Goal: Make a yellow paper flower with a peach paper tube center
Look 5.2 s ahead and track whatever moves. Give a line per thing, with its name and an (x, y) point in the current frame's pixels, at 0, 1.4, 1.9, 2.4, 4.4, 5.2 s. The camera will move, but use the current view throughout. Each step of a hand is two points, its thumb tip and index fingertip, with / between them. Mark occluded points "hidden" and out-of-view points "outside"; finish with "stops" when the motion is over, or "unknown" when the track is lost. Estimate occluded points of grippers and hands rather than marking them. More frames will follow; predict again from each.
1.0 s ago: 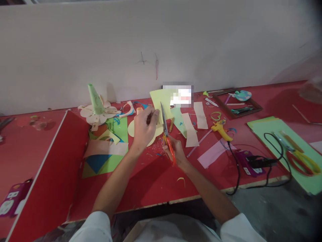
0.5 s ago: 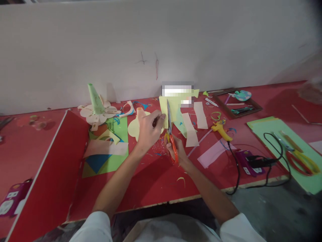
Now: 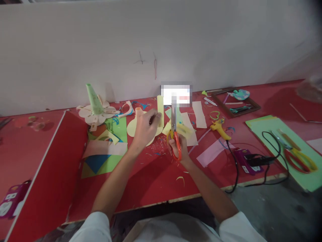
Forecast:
orange and yellow scissors: (175, 133) (199, 124) (191, 122) (168, 129) (173, 130) (186, 128)
yellow paper sheet piece: (180, 129) (176, 124) (161, 111) (153, 91) (173, 99) (173, 128)
left hand: (160, 114)/(156, 123) (171, 132)/(173, 131) (161, 117)/(159, 124) (153, 102)/(152, 107) (167, 111)/(164, 117) (156, 133)/(153, 138)
right hand: (168, 138)/(171, 145) (178, 127)/(182, 131) (182, 128)/(177, 134) (164, 138)/(166, 141) (167, 137)/(167, 141) (183, 132)/(190, 132)

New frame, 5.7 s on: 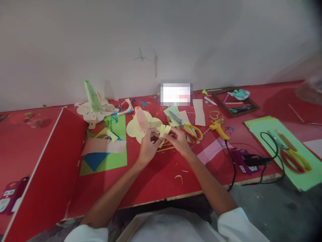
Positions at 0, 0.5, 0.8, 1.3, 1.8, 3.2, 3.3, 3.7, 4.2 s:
yellow hot glue gun: (218, 129) (218, 129) (218, 129) (218, 129) (217, 127) (181, 122) (175, 125) (165, 135) (162, 139)
yellow paper flower with peach tube: (142, 126) (142, 126) (142, 126) (142, 126) (142, 126) (149, 128) stops
yellow paper strip: (162, 131) (161, 140) (164, 137) (141, 142) (132, 148) (132, 148) (132, 148) (133, 148) (134, 142)
left hand: (164, 137)/(158, 133) (156, 134)/(154, 129) (163, 141)/(162, 141) (138, 146)/(138, 150) (127, 137)/(127, 132) (150, 129)/(150, 122) (150, 130)/(150, 122) (128, 146)/(127, 148) (130, 143)/(129, 149)
right hand: (163, 133)/(165, 135) (165, 133)/(167, 135) (166, 133)/(171, 137) (177, 126)/(181, 131) (213, 130)/(220, 126) (177, 126)/(177, 127) (172, 129)/(172, 128) (166, 141)/(164, 137) (162, 144)/(163, 141)

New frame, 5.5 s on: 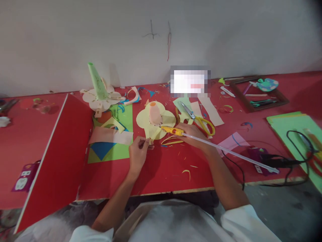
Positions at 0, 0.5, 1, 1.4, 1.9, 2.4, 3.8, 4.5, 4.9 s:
yellow paper strip: (148, 135) (144, 134) (149, 133) (155, 134) (157, 137) (156, 138) (154, 138) stops
left hand: (150, 138)/(148, 142) (147, 137)/(145, 142) (151, 134)/(150, 138) (157, 139)/(156, 143) (155, 141)/(154, 145) (155, 143)/(156, 145) (153, 137)/(154, 135) (154, 137)/(156, 135) (155, 138)/(159, 134)

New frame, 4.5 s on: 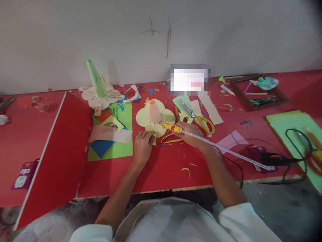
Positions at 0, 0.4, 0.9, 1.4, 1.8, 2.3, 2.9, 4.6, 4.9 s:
yellow hot glue gun: (173, 128) (172, 128) (170, 129) (167, 130) (173, 128) (194, 116) (209, 110) (197, 114) (210, 111)
yellow paper flower with peach tube: (155, 118) (155, 118) (155, 118) (155, 118) (156, 119) (155, 124) (152, 119) (150, 114) (143, 102)
yellow paper strip: (154, 138) (154, 139) (154, 139) (154, 138) (154, 137) (159, 141) (159, 133) (163, 132) (175, 100)
yellow paper strip: hidden hidden hidden hidden hidden hidden hidden (146, 100) (132, 82)
left hand: (154, 136)/(156, 133) (154, 137)/(158, 132) (154, 137)/(157, 132) (152, 135)/(152, 128) (154, 112)/(155, 108) (159, 109)/(152, 103) (155, 103)/(142, 97) (151, 104)/(146, 107) (142, 84)/(136, 93)
right hand: (172, 131)/(173, 130) (171, 131)/(172, 130) (170, 132)/(171, 130) (167, 134)/(168, 131) (171, 132)/(171, 128) (190, 118)/(185, 118) (205, 112)/(198, 116) (190, 118)/(185, 120) (205, 115)/(196, 118)

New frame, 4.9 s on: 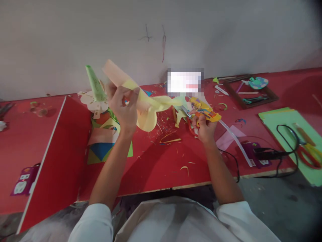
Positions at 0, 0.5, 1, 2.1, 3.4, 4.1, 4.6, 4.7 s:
yellow hot glue gun: (205, 111) (172, 133) (191, 111) (200, 107) (169, 130) (162, 132) (169, 126) (171, 126)
yellow paper flower with peach tube: (141, 104) (145, 111) (147, 117) (153, 117) stops
yellow paper strip: (172, 101) (171, 104) (170, 106) (171, 119) stops
yellow paper strip: (131, 85) (131, 92) (132, 98) (134, 108) (143, 147) (146, 149) (151, 126) (151, 126)
right hand: (201, 115)/(192, 117) (173, 136)/(172, 133) (193, 117)/(193, 114) (194, 111)/(191, 113) (174, 132)/(171, 130) (168, 134)/(166, 132) (169, 130)/(168, 128) (169, 130)/(170, 128)

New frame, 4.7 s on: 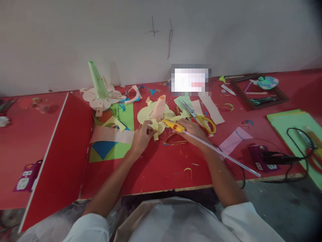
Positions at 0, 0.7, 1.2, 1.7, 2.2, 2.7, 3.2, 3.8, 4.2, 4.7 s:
yellow hot glue gun: (175, 126) (174, 127) (169, 130) (168, 129) (203, 118) (214, 112) (208, 111) (214, 108) stops
yellow paper strip: (175, 118) (175, 118) (175, 118) (175, 118) (175, 118) (175, 118) (175, 118) (170, 97) (164, 101) (165, 101)
yellow paper strip: (154, 125) (157, 126) (156, 129) (155, 128) (157, 130) (159, 133) (157, 133) (179, 122) (176, 119) (174, 118)
left hand: (154, 131)/(153, 124) (154, 132)/(153, 125) (155, 133)/(155, 129) (155, 133)/(153, 134) (176, 126)/(171, 114) (120, 130)/(119, 128) (172, 108)/(170, 98) (166, 96)/(159, 97) (165, 102)/(158, 97) (162, 136)/(162, 138)
right hand: (173, 130)/(173, 128) (175, 130)/(175, 128) (171, 132)/(171, 131) (171, 132)/(172, 131) (199, 124)/(191, 126) (210, 116)/(201, 120) (205, 113)/(198, 119) (210, 108)/(201, 116) stops

